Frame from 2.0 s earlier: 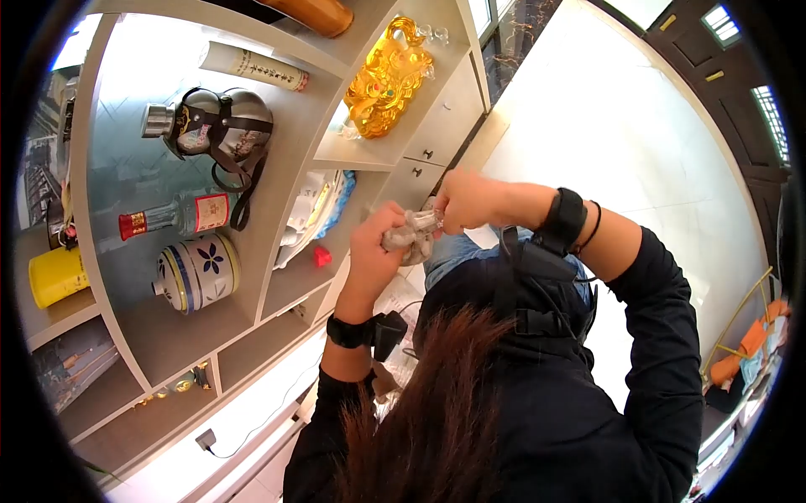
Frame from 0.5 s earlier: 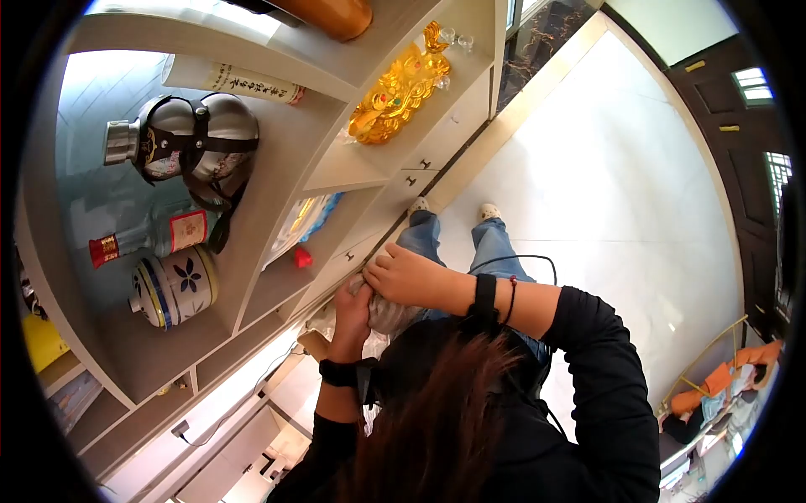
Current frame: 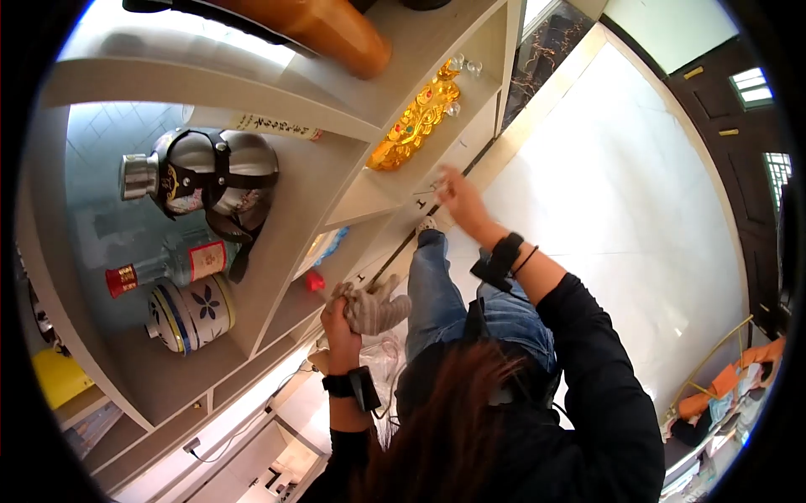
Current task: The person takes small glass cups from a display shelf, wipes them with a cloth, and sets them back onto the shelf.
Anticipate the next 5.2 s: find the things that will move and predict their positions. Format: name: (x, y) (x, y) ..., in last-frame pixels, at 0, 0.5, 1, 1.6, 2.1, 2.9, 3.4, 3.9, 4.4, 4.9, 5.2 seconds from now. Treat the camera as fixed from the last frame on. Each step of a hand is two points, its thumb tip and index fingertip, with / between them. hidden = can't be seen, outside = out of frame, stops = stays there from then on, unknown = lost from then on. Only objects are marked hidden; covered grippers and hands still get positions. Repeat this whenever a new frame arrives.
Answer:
striped beige cloth: (371, 308) (352, 332) (351, 347) (351, 343) (351, 345) (355, 336) (359, 329) (406, 231) (400, 183) stops
left hand: (343, 298)/(344, 283) (320, 330)/(322, 317) (324, 346)/(324, 334) (325, 342)/(323, 329) (323, 343)/(323, 332) (324, 333)/(324, 321) (333, 326)/(329, 312) (387, 213)/(383, 198) (372, 147)/(386, 149) stops
right hand: (439, 195)/(436, 175) (446, 133)/(446, 121) (439, 131)/(436, 119) (439, 139)/(438, 123) (376, 185)/(371, 181) (375, 164)/(372, 160) (390, 179)/(384, 171) (455, 57)/(469, 32) (417, 57)/(423, 49) (429, 44)/(421, 38) (427, 40)/(419, 37)

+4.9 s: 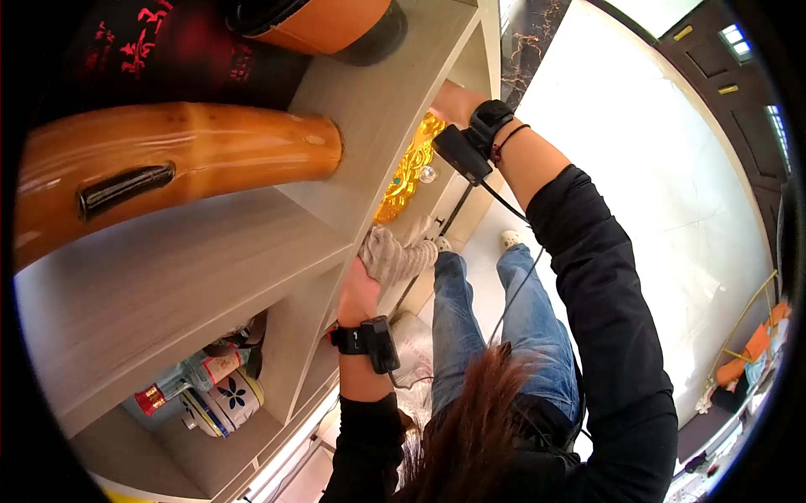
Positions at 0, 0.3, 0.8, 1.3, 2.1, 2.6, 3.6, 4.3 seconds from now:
striped beige cloth: (394, 257) (395, 252) (395, 248) (397, 247) (403, 371) (399, 270) (395, 232) (395, 234)
left hand: (359, 230)/(368, 223) (357, 227)/(368, 221) (362, 224)/(372, 218) (358, 219)/(370, 213) (383, 351)/(386, 340) (365, 242)/(374, 232) (364, 219)/(363, 211) (348, 213)/(361, 205)
right hand: (395, 86)/(385, 78) (393, 80)/(383, 76) (401, 86)/(393, 74) (398, 88)/(397, 74) (505, 235)/(501, 227) (410, 81)/(413, 66) (394, 90)/(399, 85) (388, 87)/(398, 86)

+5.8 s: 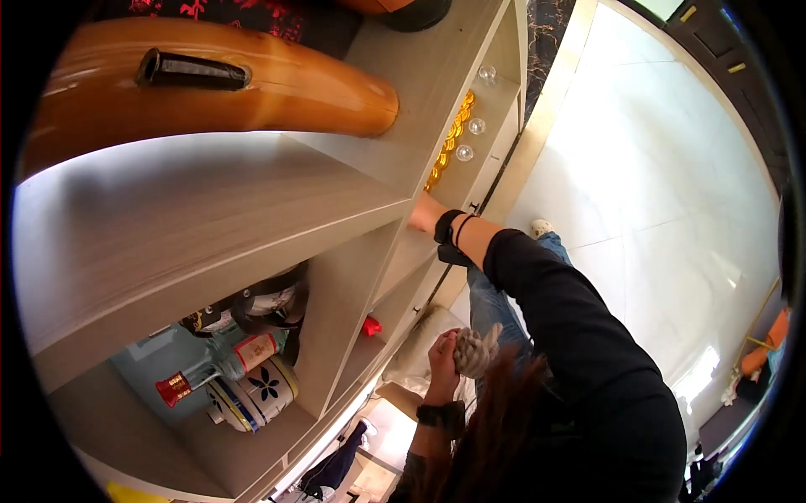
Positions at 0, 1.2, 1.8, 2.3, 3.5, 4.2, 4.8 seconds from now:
striped beige cloth: (475, 351) (391, 405) (332, 448) (346, 447) (336, 456) (320, 451) (340, 446)
small stemmed glass cup: hidden (423, 442) (347, 450) (319, 480) (325, 482) (331, 493) (343, 498)
left hand: (452, 336)/(460, 332) (349, 416)/(353, 382) (327, 460)/(312, 424) (334, 449)/(311, 419) (301, 457)/(312, 424) (331, 457)/(301, 440) (334, 451)/(305, 419)
right hand: (399, 211)/(397, 212) (456, 459)/(423, 425) (368, 466)/(339, 439) (335, 496)/(313, 472) (340, 496)/(321, 477) (352, 496)/(325, 500) (356, 502)/(336, 499)

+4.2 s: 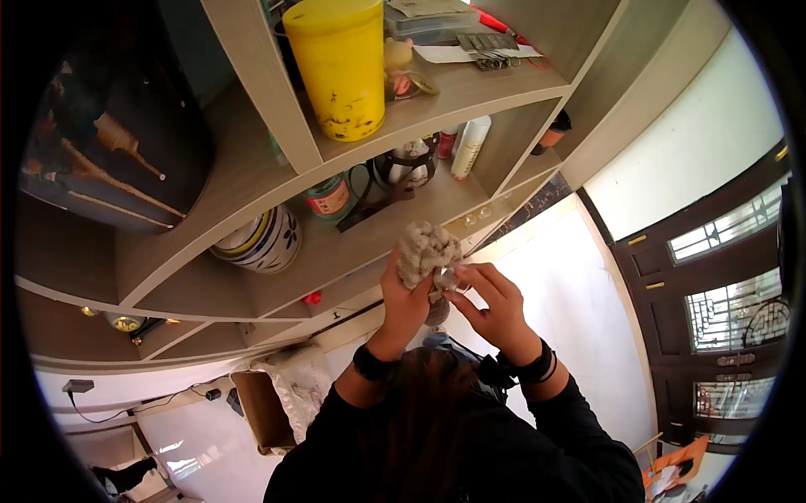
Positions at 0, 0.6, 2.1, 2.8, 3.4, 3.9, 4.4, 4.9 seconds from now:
striped beige cloth: (427, 258) (416, 277) (407, 281) (398, 289) (398, 292) (398, 278) (404, 292) (422, 280)
small stemmed glass cup: (447, 278) (461, 281) (442, 279) (429, 303) (438, 275) (448, 260) (440, 280) (485, 258)
left hand: (432, 267)/(419, 242) (407, 280)/(396, 246) (413, 284)/(401, 260) (379, 273)/(381, 251) (394, 276)/(391, 250) (377, 267)/(392, 248) (394, 264)/(402, 253) (413, 285)/(415, 255)
right hand: (450, 295)/(458, 270) (462, 294)/(471, 268) (449, 267)/(449, 282) (434, 302)/(435, 287) (442, 291)/(435, 265) (457, 270)/(450, 246) (446, 292)/(438, 268) (510, 267)/(486, 248)

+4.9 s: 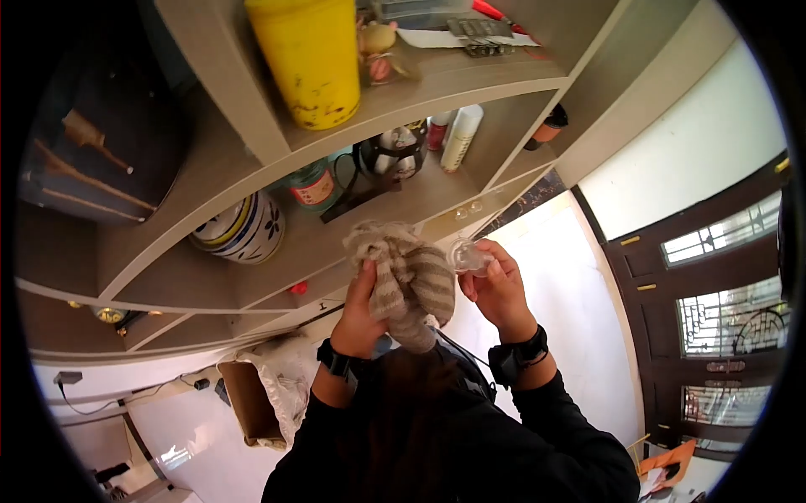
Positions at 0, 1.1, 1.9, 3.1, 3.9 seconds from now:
striped beige cloth: (403, 277) (418, 273) (396, 261) (406, 249) (414, 257)
small stemmed glass cup: (470, 257) (446, 296) (432, 290) hidden hidden
left hand: (393, 282)/(397, 250) (419, 280)/(402, 240) (387, 287)/(396, 249) (420, 255)/(392, 221) (418, 275)/(410, 243)
right hand: (496, 267)/(472, 246) (435, 311)/(446, 284) (428, 297)/(427, 279) (430, 282)/(440, 255) (424, 291)/(436, 260)

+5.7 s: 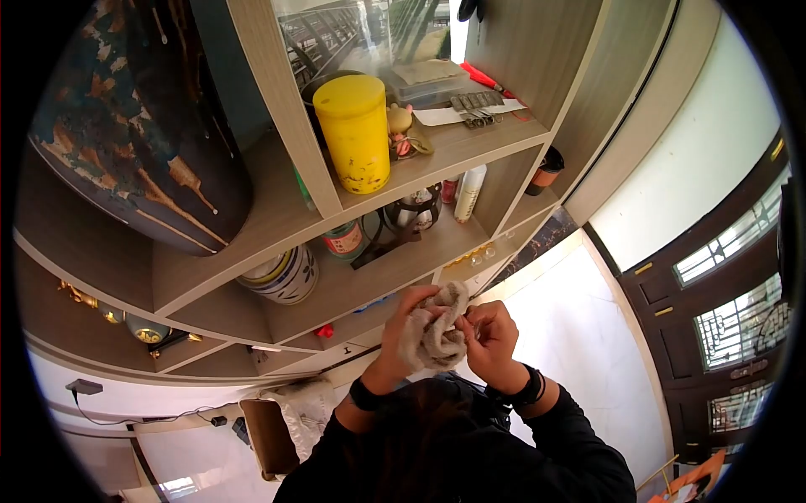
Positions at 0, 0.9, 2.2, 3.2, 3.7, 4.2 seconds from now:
striped beige cloth: (435, 329) (407, 314) (414, 305) (416, 293) (416, 292) (416, 303)
left hand: (434, 321)/(437, 296) (403, 321)/(406, 290) (430, 306)/(419, 288) (424, 299)/(415, 281) (431, 308)/(416, 276) (418, 306)/(412, 277)
right hand: (456, 322)/(469, 319) (440, 342)/(454, 346) (438, 340)/(440, 346) (440, 341)/(440, 345) (442, 334)/(449, 341) (447, 346)/(449, 347)

